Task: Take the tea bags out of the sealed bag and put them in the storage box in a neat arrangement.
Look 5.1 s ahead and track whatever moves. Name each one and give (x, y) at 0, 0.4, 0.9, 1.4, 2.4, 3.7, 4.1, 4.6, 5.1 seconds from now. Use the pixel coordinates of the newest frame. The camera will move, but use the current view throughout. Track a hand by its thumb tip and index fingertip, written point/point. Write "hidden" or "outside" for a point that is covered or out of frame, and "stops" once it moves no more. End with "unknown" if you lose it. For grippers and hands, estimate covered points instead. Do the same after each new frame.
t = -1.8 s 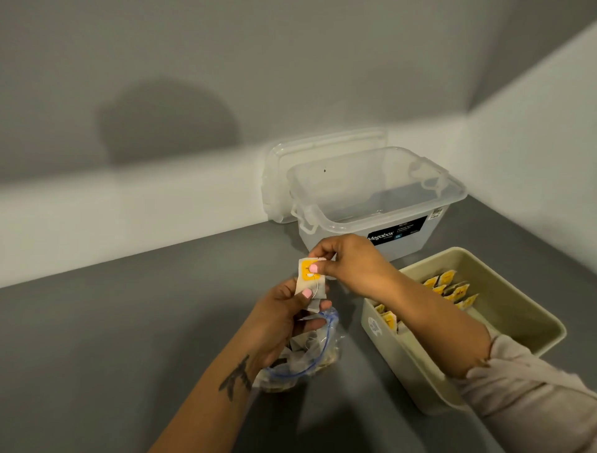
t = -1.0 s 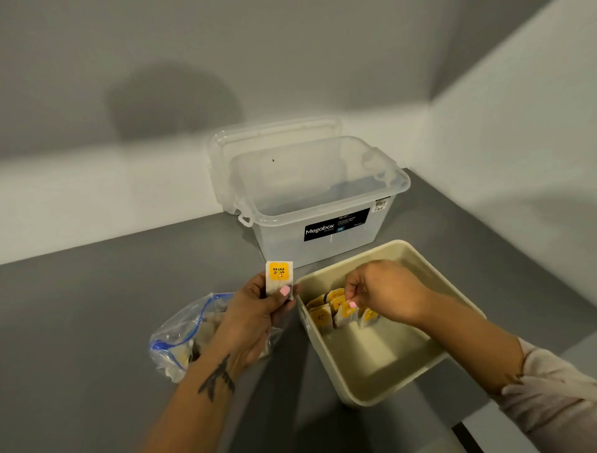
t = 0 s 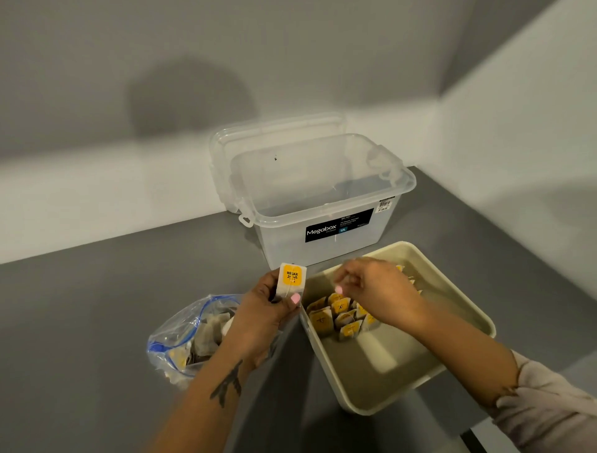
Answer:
clear zip bag with blue seal: (199, 338) (199, 338) (199, 338) (199, 338) (199, 338) (205, 341) (213, 340) (205, 340) (205, 340)
tea bag with yellow Relax tag: (291, 280) (315, 292) (332, 330) (326, 334) (330, 341) stops
tea bag with yellow tag: hidden hidden hidden hidden hidden hidden (213, 333) (204, 296) (233, 287)
tea bag with yellow TEA tag: hidden hidden hidden hidden hidden hidden (216, 316) (214, 276) (234, 269)
left hand: (298, 297)/(293, 271) (318, 307)/(310, 269) (308, 314)/(311, 286) (302, 313)/(301, 286) (212, 299)/(224, 302) (178, 320)/(177, 325) (180, 317)/(185, 289) (205, 289)/(227, 279) (236, 286)/(244, 274)
right hand: (334, 285)/(331, 278) (317, 281)/(314, 280) (335, 310)/(328, 314) (329, 319)/(325, 323) (299, 293)/(298, 287) (200, 330)/(203, 330) (221, 319)/(218, 310) (222, 286)/(214, 272) (253, 284)/(263, 269)

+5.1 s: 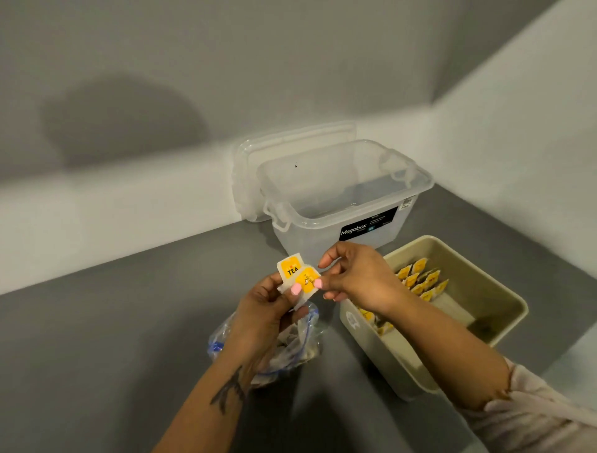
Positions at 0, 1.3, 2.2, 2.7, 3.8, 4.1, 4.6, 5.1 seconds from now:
tea bag with yellow tag: (304, 285) (390, 344) stops
tea bag with yellow TEA tag: (292, 270) (338, 280) (364, 282) (405, 298) (400, 335) stops
left hand: (296, 286)/(302, 274) (347, 291)/(343, 279) (370, 288)/(364, 271) (398, 302)/(387, 273) (381, 304)/(380, 281) (380, 302)/(377, 279) (323, 293)/(333, 282) (248, 332)/(222, 303)
right hand: (314, 283)/(320, 268) (386, 330)/(378, 331) (397, 279)/(386, 267) (418, 282)/(413, 285) (404, 321)/(396, 320) (406, 324)/(397, 316) (379, 292)/(374, 286) (270, 328)/(261, 326)

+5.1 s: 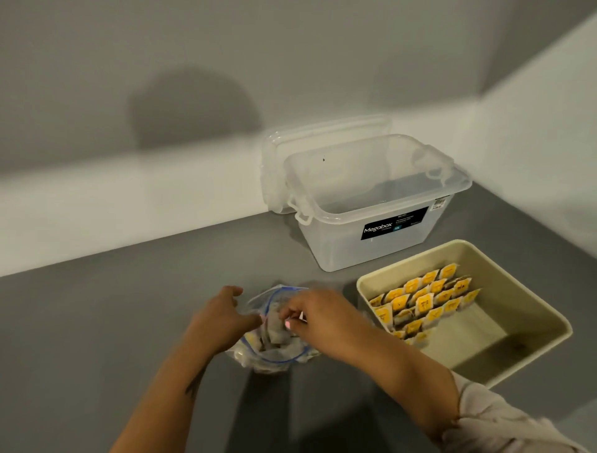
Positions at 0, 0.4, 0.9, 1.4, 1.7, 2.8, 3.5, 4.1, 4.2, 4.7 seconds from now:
tea bag with yellow Relax tag: hidden hidden (277, 323) (260, 262) (250, 273) (249, 277) (285, 278) (396, 275) (412, 273) (424, 271)
tea bag with yellow teacup tag: hidden hidden hidden hidden hidden (282, 324) (306, 276) (421, 282) (441, 280) (479, 309)
left hand: (263, 319)/(241, 289) (257, 322)/(254, 325) (252, 309)/(249, 315) (260, 263)/(264, 270) (264, 284)/(254, 273) (261, 289)/(253, 277) (287, 277)/(303, 280) (404, 291)/(400, 277) (413, 288)/(414, 275) (414, 279)/(408, 266)
right hand: (284, 317)/(275, 315) (269, 336)/(277, 319) (290, 305)/(278, 304) (280, 264)/(279, 260) (281, 267)/(288, 278) (286, 307)/(282, 309) (316, 264)/(313, 263) (413, 267)/(412, 266) (430, 266)/(431, 266) (465, 296)/(463, 298)

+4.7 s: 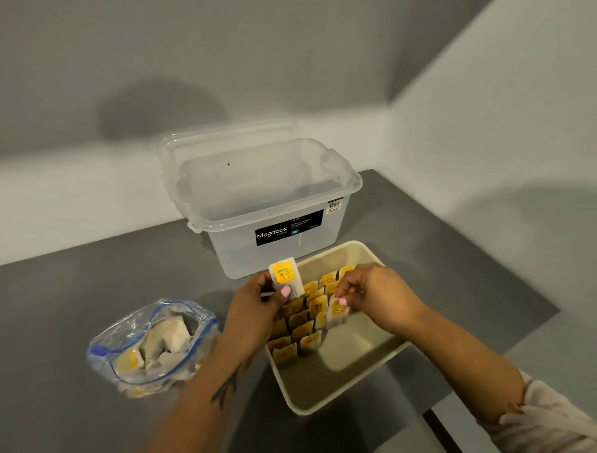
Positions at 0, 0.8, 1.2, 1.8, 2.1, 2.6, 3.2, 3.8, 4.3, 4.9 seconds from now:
clear zip bag with blue seal: (156, 347) (156, 347) (156, 347) (156, 347) (156, 347) (156, 347) (156, 347) (156, 347) (143, 355) (142, 353)
tea bag with yellow Relax tag: (286, 277) (287, 286) (320, 293) (356, 299) (355, 316) (352, 319) stops
tea bag with yellow teacup tag: (338, 311) (331, 328) stops
left hand: (286, 285)/(285, 272) (288, 295)/(287, 280) (313, 298)/(311, 279) (323, 297)/(324, 271) (315, 296)/(311, 272) (311, 297)/(309, 273) (270, 295)/(273, 270) (153, 316)/(152, 285) (140, 305)/(150, 289) (137, 307)/(148, 292)
right hand: (339, 298)/(335, 301) (333, 318)/(323, 314) (324, 277)/(317, 265) (363, 286)/(354, 288) (357, 300)/(346, 305) (353, 304)/(341, 303) (306, 276)/(304, 269) (169, 319)/(167, 316) (171, 343)/(179, 325) (186, 343)/(193, 334)

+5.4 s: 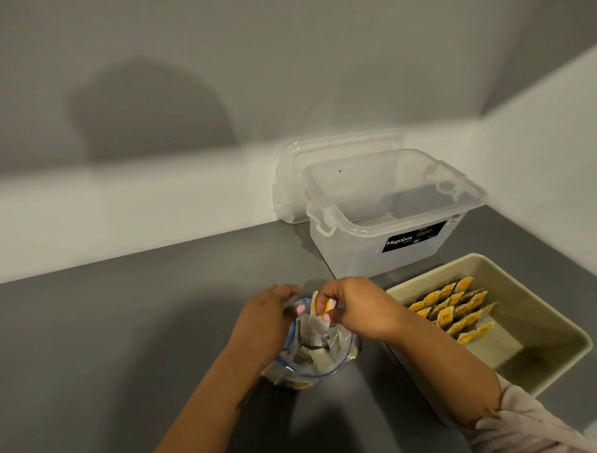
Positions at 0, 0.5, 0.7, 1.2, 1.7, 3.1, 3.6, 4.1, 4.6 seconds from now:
tea bag with yellow tag: (322, 306) (301, 292) (302, 298) (299, 296) (294, 287) (387, 286) (482, 291) (474, 288) (481, 290)
tea bag with yellow tag: hidden hidden hidden hidden (323, 316) (398, 299) (501, 306) (524, 316) (504, 327)
left hand: (299, 300)/(302, 282) (302, 295)/(291, 265) (301, 299)/(288, 267) (297, 297)/(287, 278) (294, 289)/(285, 274) (387, 282)/(388, 285) (496, 289)/(481, 284) (478, 292)/(475, 270) (482, 296)/(484, 276)
right hand: (325, 316)/(315, 316) (315, 313)/(318, 310) (321, 336)/(318, 330) (320, 343)/(315, 327) (326, 305)/(318, 298) (410, 276)/(404, 263) (487, 290)/(489, 284) (529, 299)/(519, 303) (509, 311)/(499, 312)

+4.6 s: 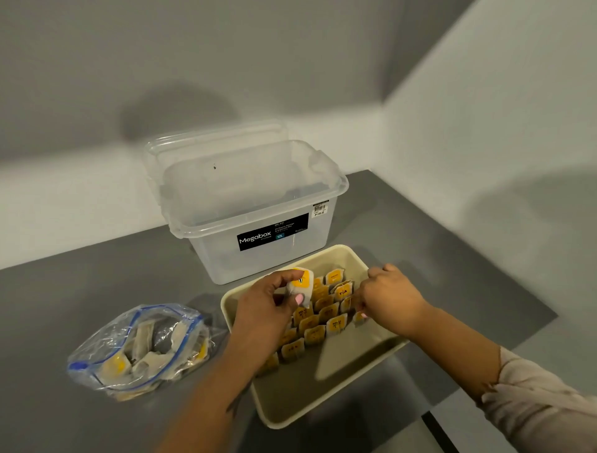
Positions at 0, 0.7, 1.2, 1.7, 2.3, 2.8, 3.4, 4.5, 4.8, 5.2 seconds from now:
tea bag with yellow tag: (300, 285) (309, 290) (330, 292) (333, 277) (342, 275) (365, 321) stops
left hand: (302, 291)/(304, 271) (310, 298)/(293, 276) (331, 298)/(318, 274) (321, 288)/(323, 275) (333, 300)/(331, 293) (315, 303)/(310, 284) (314, 306)/(309, 285) (146, 308)/(144, 309) (118, 337)/(132, 337) (121, 356)/(140, 331)
right hand: (359, 302)/(354, 303) (353, 296)/(349, 294) (332, 284)/(329, 281) (340, 270)/(340, 268) (348, 267)/(348, 265) (367, 303)/(360, 302) (360, 309)/(357, 304) (190, 304)/(193, 288) (133, 338)/(128, 341) (150, 364)/(162, 353)

